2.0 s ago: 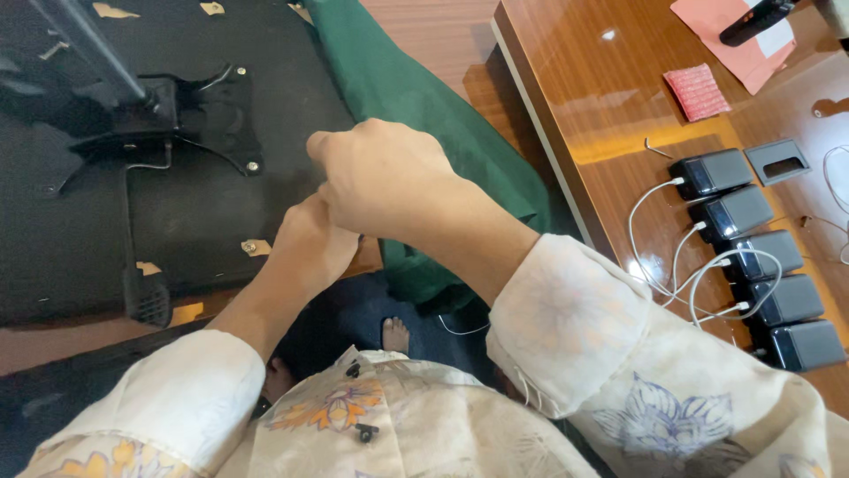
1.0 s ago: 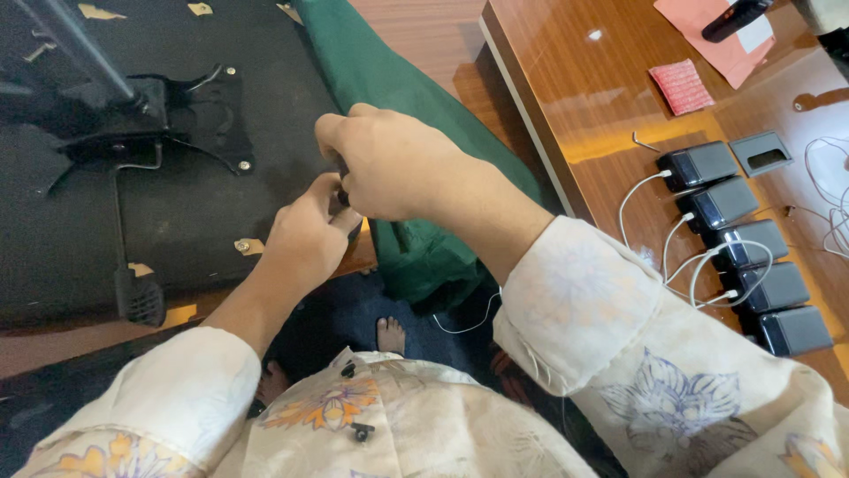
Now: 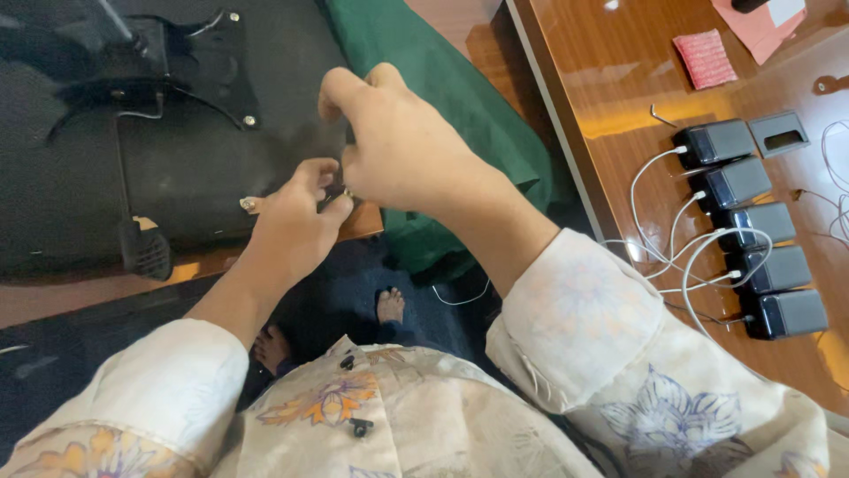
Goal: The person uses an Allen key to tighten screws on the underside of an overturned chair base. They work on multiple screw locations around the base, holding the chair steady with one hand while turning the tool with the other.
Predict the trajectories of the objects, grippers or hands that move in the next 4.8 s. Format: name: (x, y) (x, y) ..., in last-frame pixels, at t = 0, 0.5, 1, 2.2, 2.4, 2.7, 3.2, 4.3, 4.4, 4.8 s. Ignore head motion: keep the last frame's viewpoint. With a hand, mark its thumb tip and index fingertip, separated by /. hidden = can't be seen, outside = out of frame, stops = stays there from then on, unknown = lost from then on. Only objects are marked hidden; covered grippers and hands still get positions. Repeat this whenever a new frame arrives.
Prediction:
black-handled hand tool: (348, 143) (331, 149) (340, 151) (328, 162) (326, 170) (333, 146) (336, 144) (332, 179) (335, 178) (347, 172)
left hand: (346, 196)/(332, 163) (348, 170)/(343, 154) (349, 172)/(351, 159) (344, 170)/(343, 159) (351, 167)/(345, 161) (348, 171)/(348, 152) (351, 168)/(348, 134) (341, 189)/(347, 167) (347, 188)/(345, 165) (366, 180)/(348, 160)
right hand: (360, 153)/(335, 113) (335, 160)/(315, 125) (347, 165)/(336, 133) (323, 154)/(324, 131) (327, 160)/(339, 133) (329, 157)/(320, 133) (332, 158)/(312, 116) (336, 166)/(327, 149) (329, 159)/(333, 142) (348, 187)/(337, 169)

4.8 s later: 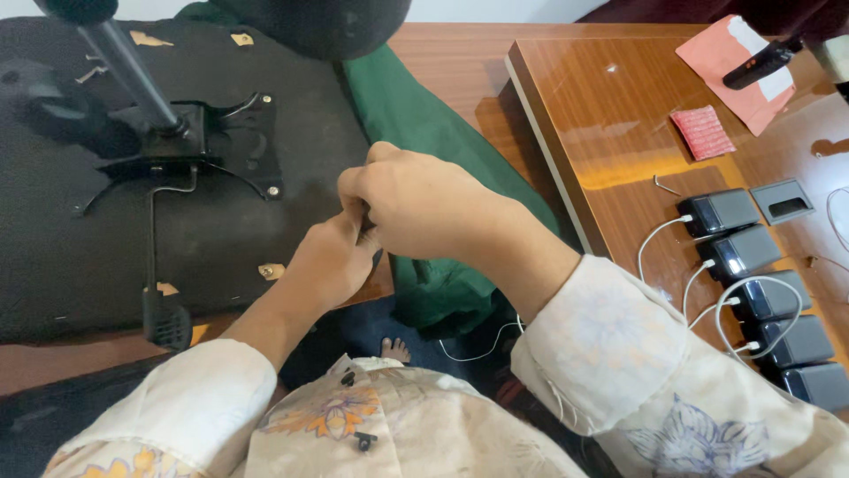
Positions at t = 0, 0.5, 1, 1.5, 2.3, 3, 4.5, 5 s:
black-handled hand tool: (365, 220) (370, 219) (357, 212) (359, 217) (354, 221) (349, 225) (347, 206) (352, 202)
left hand: (382, 227)/(365, 209) (386, 229)/(375, 216) (375, 222)/(364, 210) (373, 223)/(365, 211) (368, 240)/(364, 227) (365, 231)/(359, 228) (362, 225)/(354, 215) (364, 228)/(358, 217)
right hand: (368, 234)/(358, 219) (379, 233)/(364, 212) (355, 238)/(343, 192) (369, 228)/(362, 197) (342, 212)/(354, 198) (343, 207)/(356, 194) (339, 213)/(334, 191) (350, 216)/(347, 187)

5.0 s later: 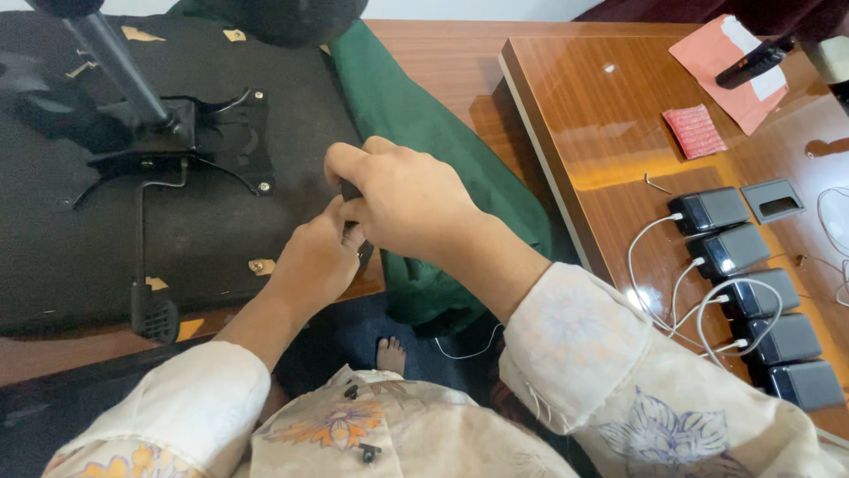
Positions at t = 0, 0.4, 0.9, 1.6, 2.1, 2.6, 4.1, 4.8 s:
black-handled hand tool: (350, 199) (344, 200) (343, 205) (341, 211) (354, 209) (355, 203) (346, 236) (345, 214)
right hand: (347, 212)/(345, 183) (348, 218)/(351, 178) (324, 211)/(319, 183) (344, 213)/(351, 181) (351, 231)/(348, 193) (339, 216)/(362, 182) (352, 230)/(354, 194) (345, 220)/(351, 188)

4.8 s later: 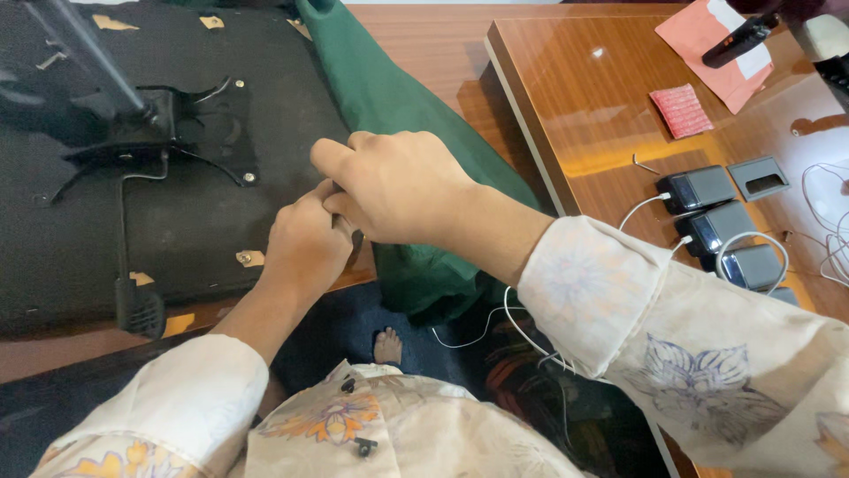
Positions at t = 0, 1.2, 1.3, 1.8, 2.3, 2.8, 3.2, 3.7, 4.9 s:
left hand: (355, 202)/(356, 188) (373, 206)/(365, 188) (376, 201)/(362, 182) (344, 196)/(352, 185) (358, 212)/(350, 189) (356, 198)/(348, 187) (346, 208)/(342, 196) (337, 210)/(348, 194) (356, 200)/(354, 179)
right hand: (336, 205)/(341, 171) (352, 209)/(342, 176) (351, 206)/(349, 168) (337, 200)/(349, 170) (353, 207)/(348, 176) (334, 211)/(331, 169) (338, 220)/(330, 164) (326, 192)/(348, 169) (342, 191)/(356, 167)

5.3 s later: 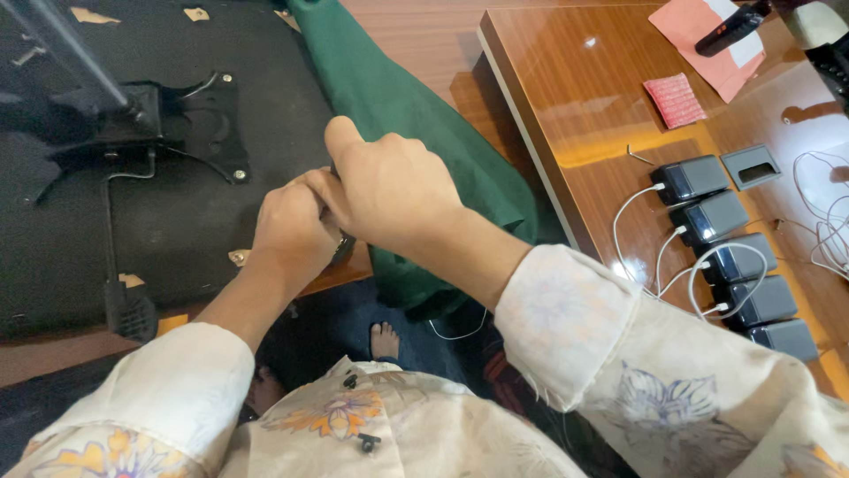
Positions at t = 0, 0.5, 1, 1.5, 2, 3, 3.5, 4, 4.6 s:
black-handled hand tool: (329, 193) (354, 186) (341, 193) (341, 193) (349, 192) (347, 196) (354, 188) (347, 194) (354, 191)
left hand: (336, 202)/(343, 183) (365, 203)/(358, 171) (347, 199)/(350, 186) (353, 204)/(357, 167) (367, 207)/(366, 183) (366, 205)/(364, 173) (366, 209)/(367, 191) (368, 208)/(360, 193) (368, 205)/(365, 181)
right hand: (314, 177)/(357, 163) (349, 192)/(353, 167) (343, 198)/(339, 171) (349, 199)/(346, 171) (357, 205)/(349, 175) (365, 209)/(360, 179) (344, 194)/(361, 168) (342, 174)/(370, 168) (358, 204)/(357, 171)

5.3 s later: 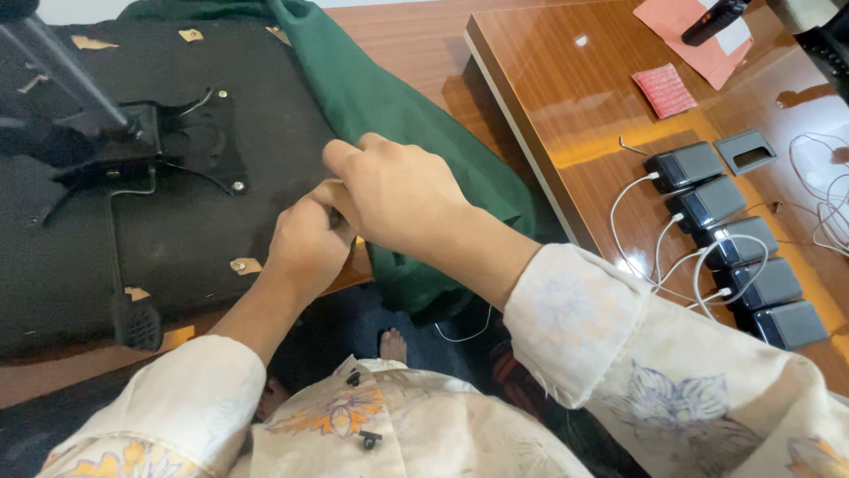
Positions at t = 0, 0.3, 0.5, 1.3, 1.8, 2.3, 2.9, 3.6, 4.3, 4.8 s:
black-handled hand tool: (337, 206) (342, 202) (340, 212) (329, 220) (329, 210) (333, 205) (337, 202) (327, 215) (317, 208) (318, 212)
left hand: (360, 209)/(357, 199) (363, 211)/(356, 182) (363, 220)/(353, 205) (354, 217)/(342, 207) (347, 211)/(345, 195) (350, 215)/(348, 196) (355, 221)/(349, 211) (339, 217)/(328, 195) (325, 216)/(329, 195) (338, 215)/(336, 201)
right hand: (332, 197)/(354, 179) (341, 214)/(335, 186) (339, 196)/(368, 181) (315, 200)/(342, 182) (334, 209)/(333, 178) (338, 212)/(333, 184) (341, 212)/(342, 186) (337, 227)/(312, 195) (322, 219)/(315, 192) (315, 201)/(327, 176)

